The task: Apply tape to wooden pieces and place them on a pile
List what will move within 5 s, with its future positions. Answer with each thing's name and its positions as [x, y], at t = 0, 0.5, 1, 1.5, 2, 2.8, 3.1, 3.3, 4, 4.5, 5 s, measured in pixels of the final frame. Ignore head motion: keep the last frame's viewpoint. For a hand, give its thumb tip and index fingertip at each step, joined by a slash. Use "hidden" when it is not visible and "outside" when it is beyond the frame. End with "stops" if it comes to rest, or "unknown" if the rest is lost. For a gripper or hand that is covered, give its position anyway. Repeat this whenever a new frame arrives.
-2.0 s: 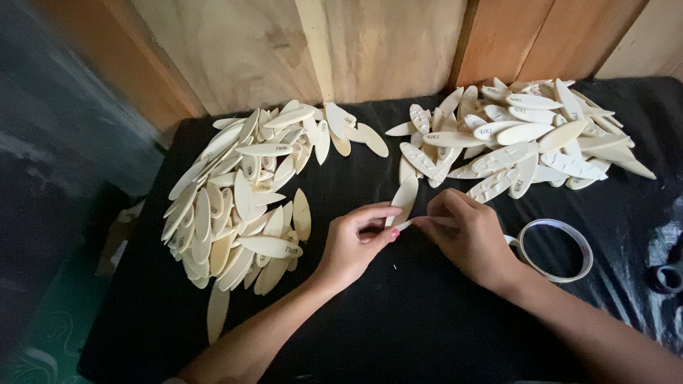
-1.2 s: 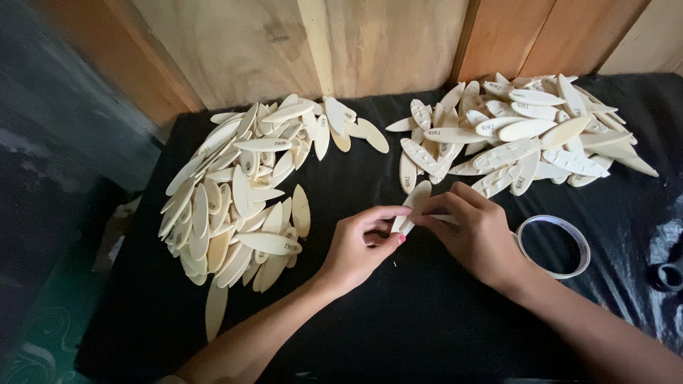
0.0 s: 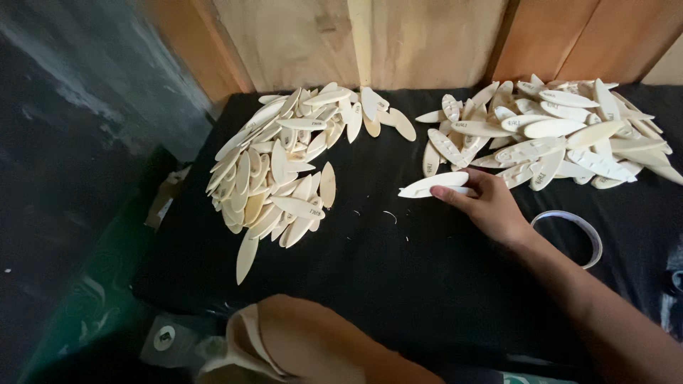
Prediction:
oval wooden piece: [433, 185] [432, 186] [445, 174] [418, 184] [417, 187] [419, 189] [414, 199] [416, 205] [408, 199] [410, 200] [404, 202]
right hand: [428, 193]/[436, 187] [430, 196]/[439, 190] [432, 187]/[446, 180] [437, 200]/[447, 181] [442, 197]/[452, 178] [442, 191]/[443, 175] [440, 201]/[441, 184] [428, 209]/[432, 196] [438, 202]/[436, 195] [441, 203]/[436, 196] [432, 209]/[429, 197]

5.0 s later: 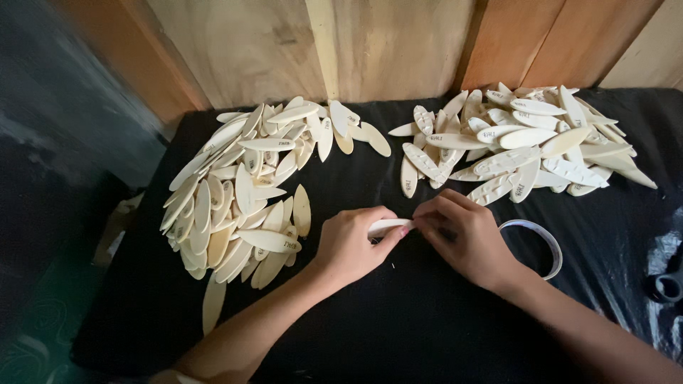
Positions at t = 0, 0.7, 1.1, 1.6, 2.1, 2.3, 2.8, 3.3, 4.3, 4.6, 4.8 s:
oval wooden piece: [388, 226] [392, 233] [388, 232] [379, 229] [364, 195] [365, 204] [394, 199] [401, 215] [411, 196] stops
left hand: [402, 227]/[398, 225] [401, 229]/[396, 233] [403, 235]/[400, 234] [407, 228]/[403, 225] [374, 187]/[375, 176] [370, 188]/[370, 176] [373, 194]/[368, 187] [396, 222]/[405, 199] [397, 220]/[413, 203] [396, 222]/[409, 209] [400, 222]/[409, 211]
right hand: [419, 231]/[414, 219] [411, 239]/[411, 232] [414, 244]/[412, 237] [417, 239]/[415, 236] [419, 226]/[410, 197] [417, 222]/[410, 195] [430, 211]/[423, 204] [435, 201]/[423, 195] [445, 191]/[437, 188] [433, 204]/[426, 199] [432, 209]/[423, 203]

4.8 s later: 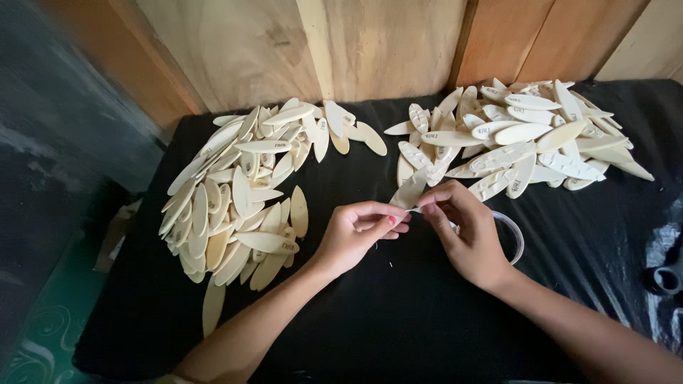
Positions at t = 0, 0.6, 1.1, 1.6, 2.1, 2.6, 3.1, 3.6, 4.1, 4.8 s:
oval wooden piece: [408, 195] [411, 212] [406, 221] [410, 213] [412, 210] [408, 203] [404, 193] [412, 205] [413, 203] [402, 198]
left hand: [396, 220]/[405, 209] [402, 230]/[410, 209] [400, 226]/[413, 204] [401, 228]/[414, 206] [411, 237]/[414, 210] [396, 227]/[408, 206] [403, 225]/[406, 204] [410, 238]/[411, 214] [411, 238]/[409, 209] [390, 218]/[400, 205]
right hand: [427, 207]/[418, 201] [417, 220]/[412, 203] [419, 228]/[415, 207] [415, 229]/[414, 212] [411, 232]/[411, 213] [413, 231]/[415, 216] [420, 223]/[420, 215] [419, 222]/[422, 216] [414, 222]/[422, 216] [417, 227]/[417, 219]

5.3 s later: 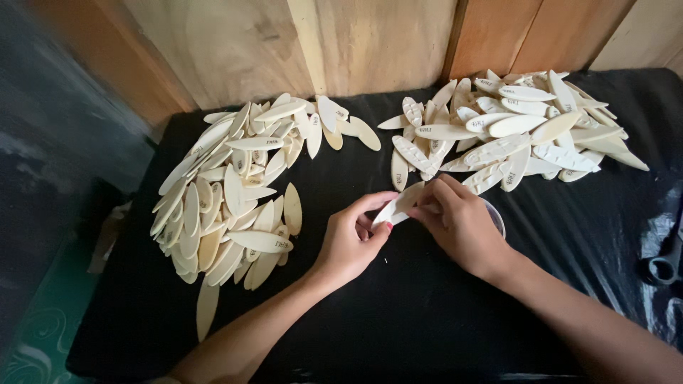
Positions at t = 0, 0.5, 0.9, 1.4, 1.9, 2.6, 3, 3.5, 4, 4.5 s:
oval wooden piece: [398, 206] [398, 212] [397, 212] [387, 228] [391, 211] [394, 215] [394, 219] [389, 221] [389, 230] [385, 234]
left hand: [387, 226]/[395, 196] [391, 228]/[398, 199] [392, 229]/[398, 199] [393, 235]/[402, 208] [381, 222]/[396, 204] [390, 227]/[395, 218] [395, 228]/[397, 223] [392, 228]/[394, 219] [401, 233]/[391, 234] [400, 234]/[397, 230]
right hand: [413, 212]/[421, 206] [410, 210]/[420, 206] [409, 211]/[421, 206] [404, 225]/[407, 221] [409, 228]/[407, 218] [414, 220]/[413, 216] [416, 220]/[414, 216] [408, 229]/[413, 223] [406, 241]/[408, 232] [404, 235]/[410, 231]

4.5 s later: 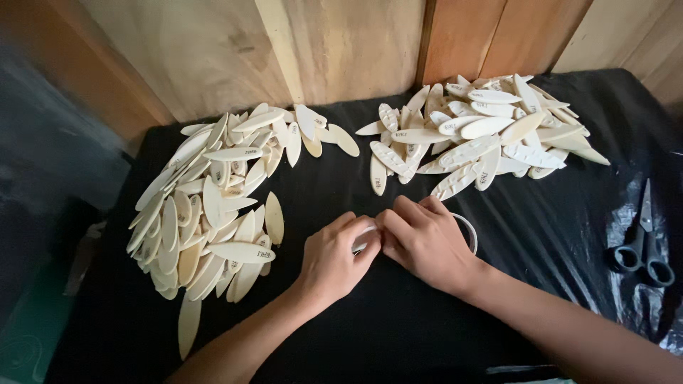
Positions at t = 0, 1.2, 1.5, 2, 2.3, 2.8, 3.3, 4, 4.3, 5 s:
oval wooden piece: [364, 237] [356, 239] [355, 218] [413, 108] hidden hidden hidden hidden hidden hidden
roll of white tape: [451, 237] [451, 237] [451, 237] [451, 237] [451, 237] [433, 251] [407, 250] [490, 144] [509, 137] [497, 232]
left hand: [378, 236]/[376, 232] [375, 236]/[369, 242] [359, 222]/[359, 224] [418, 93]/[406, 112] [513, 93]/[462, 63] [377, 238]/[375, 207] [371, 227]/[364, 202] [417, 302]/[405, 306] [388, 263]/[383, 261] [340, 205]/[340, 202]
right hand: [383, 237]/[388, 232] [382, 237]/[382, 232] [383, 234]/[388, 229] [390, 244]/[394, 235] [390, 239]/[391, 229] [402, 218]/[382, 221] [394, 230]/[371, 216] [479, 140]/[474, 131] [524, 134]/[516, 108] [470, 219]/[463, 205]

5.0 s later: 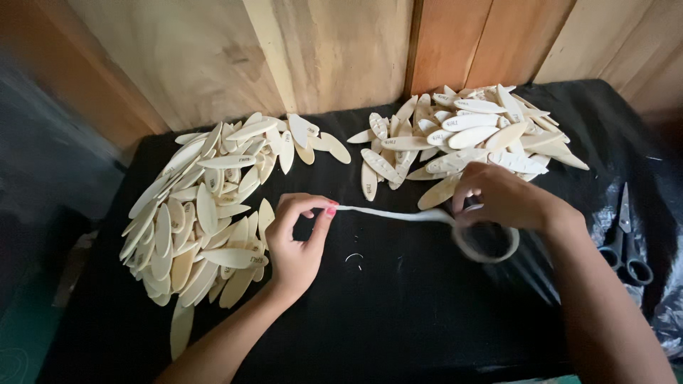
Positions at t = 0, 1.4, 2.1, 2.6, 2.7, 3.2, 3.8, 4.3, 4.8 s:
roll of white tape: [486, 234] [551, 212] stops
oval wooden piece: [231, 211] [231, 211] [231, 211] [231, 211] [231, 211] [234, 209] [334, 193] [368, 241] [397, 240]
left hand: [333, 207]/[332, 205] [315, 204]/[317, 200] [359, 231]/[363, 229] [332, 217]/[339, 201] [320, 203]/[314, 169] [241, 213]/[245, 201] [304, 193]/[306, 183] [359, 236]/[358, 223] [374, 240]/[379, 225]
right hand: [460, 222]/[453, 208] [403, 192]/[401, 189] [368, 242]/[366, 233] [361, 257]/[362, 254] [361, 256]/[360, 253] [373, 246]/[375, 245] [391, 223]/[394, 215] [401, 204]/[430, 178] [434, 186]/[447, 172]

